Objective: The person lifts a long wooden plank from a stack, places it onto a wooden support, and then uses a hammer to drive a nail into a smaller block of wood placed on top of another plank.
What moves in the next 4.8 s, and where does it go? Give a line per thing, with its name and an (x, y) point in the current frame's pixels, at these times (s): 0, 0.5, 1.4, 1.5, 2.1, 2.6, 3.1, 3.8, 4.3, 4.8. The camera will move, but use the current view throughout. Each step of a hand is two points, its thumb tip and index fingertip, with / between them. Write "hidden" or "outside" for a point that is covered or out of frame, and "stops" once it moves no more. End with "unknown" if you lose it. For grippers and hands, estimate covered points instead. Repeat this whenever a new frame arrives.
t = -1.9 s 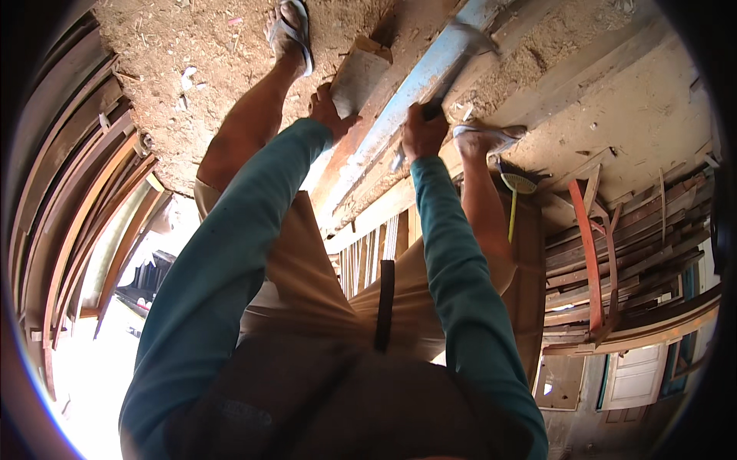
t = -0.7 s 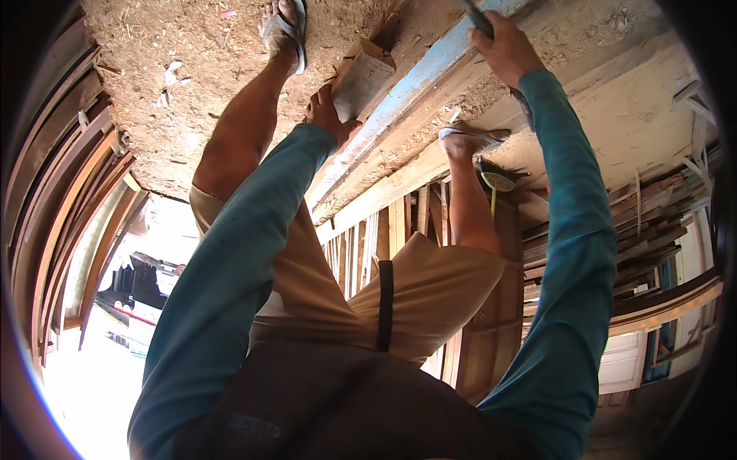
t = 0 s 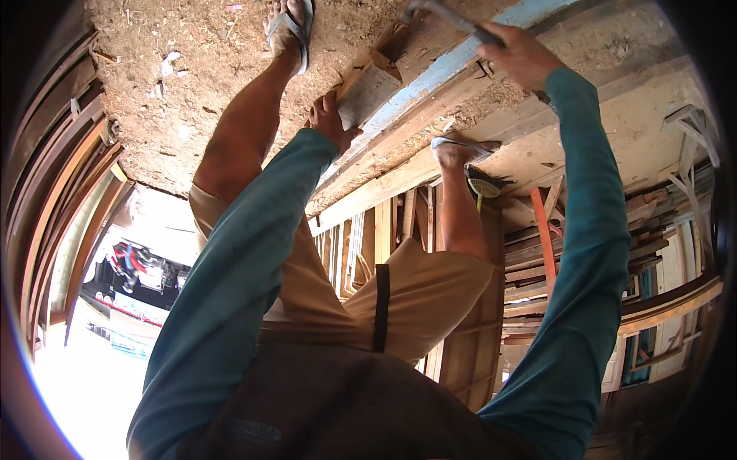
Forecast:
claw hammer: (478, 34) (501, 31) (499, 36) (551, 28) (546, 26) (532, 22) (507, 18) (471, 47) (456, 97) (393, 175)
right hand: (483, 47)/(484, 28) (498, 48)/(496, 23) (500, 51)/(501, 25) (535, 29)/(540, 10) (530, 30)/(541, 11) (517, 18)/(527, 0) (494, 26)/(498, 4) (482, 62)/(481, 42) (457, 122)/(471, 120) (418, 177)/(425, 172)

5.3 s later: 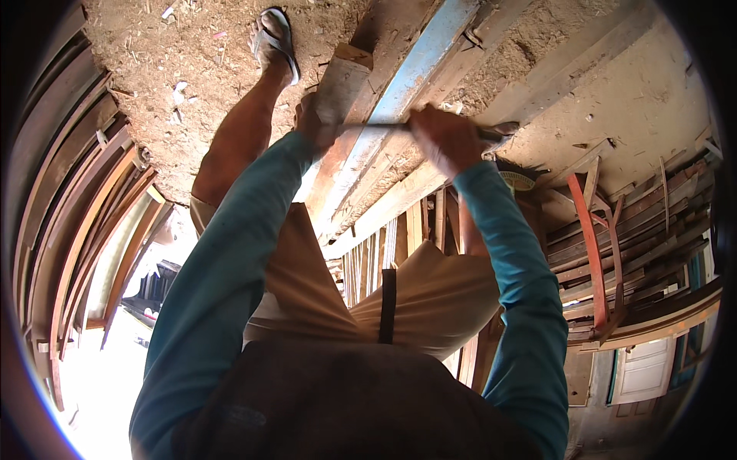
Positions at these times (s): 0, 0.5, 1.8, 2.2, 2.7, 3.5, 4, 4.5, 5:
claw hammer: (386, 127) (381, 125) (390, 131) (427, 77) (380, 142) (429, 88) (398, 127) (409, 78) (403, 75)
right hand: (413, 127)/(420, 122) (413, 128)/(417, 126) (422, 122)/(421, 112) (441, 87)/(453, 85) (406, 123)/(414, 120) (429, 106)/(435, 110) (412, 110)/(423, 114) (416, 95)/(425, 102) (411, 102)/(421, 103)

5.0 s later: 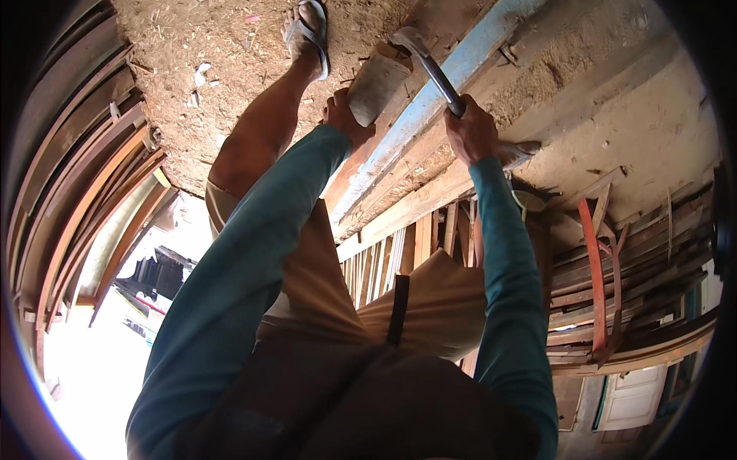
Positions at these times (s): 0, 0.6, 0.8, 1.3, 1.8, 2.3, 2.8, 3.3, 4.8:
claw hammer: (441, 82) (484, 82) (459, 75) (476, 79) (479, 93) (500, 88) (502, 83) (541, 63) (515, 91)
short wooden block with nails: (377, 84) (380, 84) (379, 85) (379, 84) (378, 88) (366, 115) (369, 133) (376, 136) (378, 141)
left hand: (371, 126)/(344, 92) (372, 128)/(346, 92) (371, 126)/(345, 92) (380, 128)/(343, 87) (372, 125)/(348, 97) (364, 168)/(331, 130) (361, 184)/(326, 142) (363, 193)/(329, 151) (365, 197)/(331, 154)
right hand: (446, 110)/(456, 112) (459, 96)/(466, 107) (454, 102)/(464, 108) (463, 94)/(473, 94) (475, 112)/(485, 110) (498, 110)/(510, 113) (522, 95)/(530, 95) (540, 91)/(550, 95) (533, 105)/(539, 109)

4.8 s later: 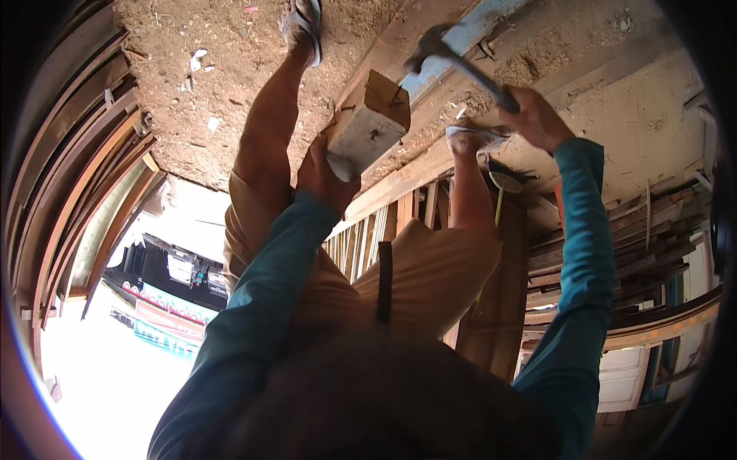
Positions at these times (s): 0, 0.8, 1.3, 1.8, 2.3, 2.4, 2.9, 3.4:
claw hammer: (489, 86) (490, 92) (536, 64) (561, 80) (505, 100) (469, 106) (512, 165) (442, 168)
short wooden block with nails: (368, 124) (370, 125) (373, 124) (374, 123) (373, 122) (370, 122) (373, 73) (369, 78)
left hand: (355, 172)/(327, 134) (356, 174)/(326, 137) (358, 173)/(328, 136) (354, 169)/(330, 134) (359, 171)/(329, 133) (359, 170)/(329, 131) (365, 111)/(343, 87) (351, 98)/(333, 68)
right hand: (504, 99)/(510, 103) (506, 118)/(516, 118) (522, 81)/(527, 91) (535, 85)/(540, 96) (511, 115)/(518, 122) (483, 145)/(489, 150) (493, 180)/(497, 188) (437, 203)/(441, 190)

